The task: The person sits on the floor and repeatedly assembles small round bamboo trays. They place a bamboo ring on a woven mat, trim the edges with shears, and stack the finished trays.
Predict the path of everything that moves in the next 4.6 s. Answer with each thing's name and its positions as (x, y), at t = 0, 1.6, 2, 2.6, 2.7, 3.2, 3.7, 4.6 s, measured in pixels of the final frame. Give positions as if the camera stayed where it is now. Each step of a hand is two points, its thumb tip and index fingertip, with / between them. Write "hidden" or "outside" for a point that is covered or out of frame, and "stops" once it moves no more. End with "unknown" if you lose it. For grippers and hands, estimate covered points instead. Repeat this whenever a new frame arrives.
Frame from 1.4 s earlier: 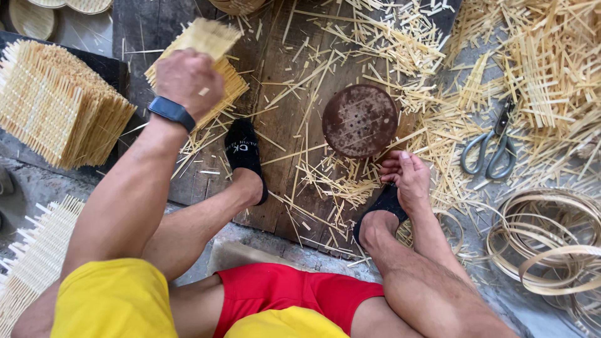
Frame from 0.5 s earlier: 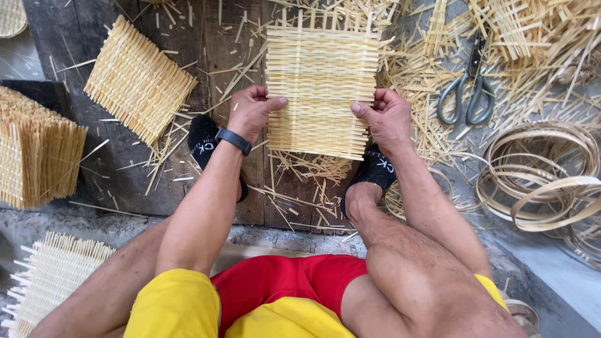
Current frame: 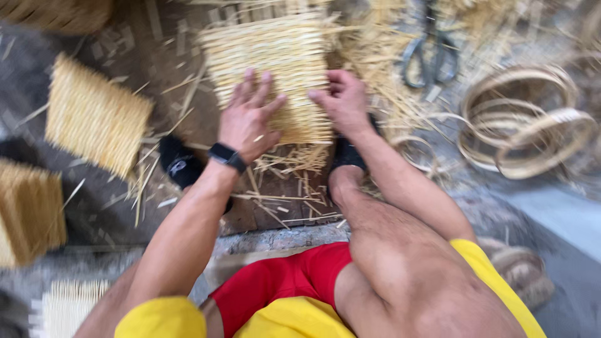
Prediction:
woven bamboo mat: (270, 75) (253, 99) (253, 99) (253, 99) (253, 99) (253, 99) (253, 99) (243, 92)
thin bamboo ring: hidden (382, 212) (290, 119) (271, 96) (274, 95) (277, 76) (276, 73) (280, 76)
left hand: (278, 136)/(286, 96) (312, 30)/(304, 94) (190, 33)/(232, 81) (213, 50)/(214, 77) (206, 51)/(215, 72) (236, 80)/(232, 73) (236, 80)/(229, 74) (236, 68)/(231, 70)
right hand: (310, 94)/(319, 78) (359, 103)/(336, 117) (257, 66)/(285, 48) (316, 25)/(305, 53) (316, 29)/(303, 52) (315, 61)/(317, 54) (315, 57)/(318, 56) (311, 60)/(324, 48)

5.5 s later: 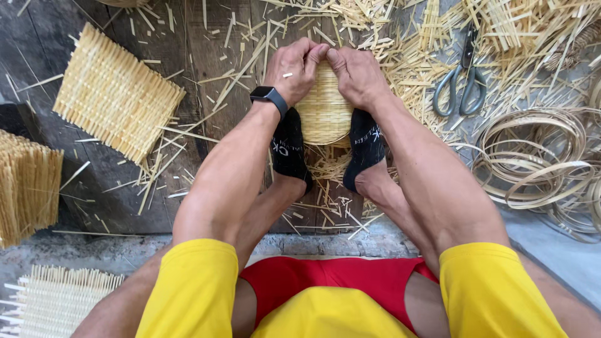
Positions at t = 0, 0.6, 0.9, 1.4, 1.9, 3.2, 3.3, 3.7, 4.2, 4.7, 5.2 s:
woven bamboo mat: (325, 101) (361, 154) (364, 170) (375, 110) (390, 120) (386, 91) (387, 92) (364, 89) (324, 106) (337, 82) (387, 76)
thin bamboo ring: (325, 101) (331, 93) (319, 107) (306, 104) (320, 98) (338, 103) (336, 100) (332, 102) (330, 98) (330, 99) (336, 101)
round brown wooden mold: hidden hidden (320, 101) (309, 102) (321, 97) (338, 103) (336, 100) (332, 102) (331, 99) (331, 100) (336, 101)
metal shears: (463, 75) (463, 75) (463, 75) (452, 82) (393, 107) (385, 87) (385, 87) (384, 87) (390, 88) (392, 92) (382, 87)
left hand: (325, 42)/(319, 51) (337, 79)/(326, 57) (309, 131)/(316, 123) (325, 117)/(300, 73) (332, 118)/(312, 77) (339, 124)/(337, 72) (331, 127)/(341, 78) (337, 128)/(353, 86) (342, 123)/(331, 79) (342, 131)/(347, 87) (353, 120)/(336, 70)
right hand: (324, 45)/(338, 66) (490, 48)/(506, 70) (467, 98)/(477, 100) (432, 108)/(439, 101) (394, 126)/(419, 107) (394, 100)/(417, 89) (399, 94)/(414, 91) (401, 94)/(416, 86) (403, 97)/(420, 88) (395, 101)/(420, 93) (391, 100)/(415, 85)

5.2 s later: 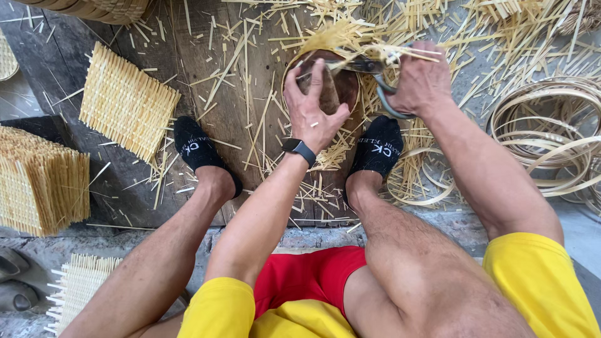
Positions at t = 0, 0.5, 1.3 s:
metal shears: (377, 71) (377, 73) (456, 45)
left hand: (344, 107)/(317, 56) (323, 117)/(335, 70) (300, 59)/(287, 47)
right hand: (389, 85)/(415, 66) (396, 77)/(415, 73) (446, 75)/(477, 44)

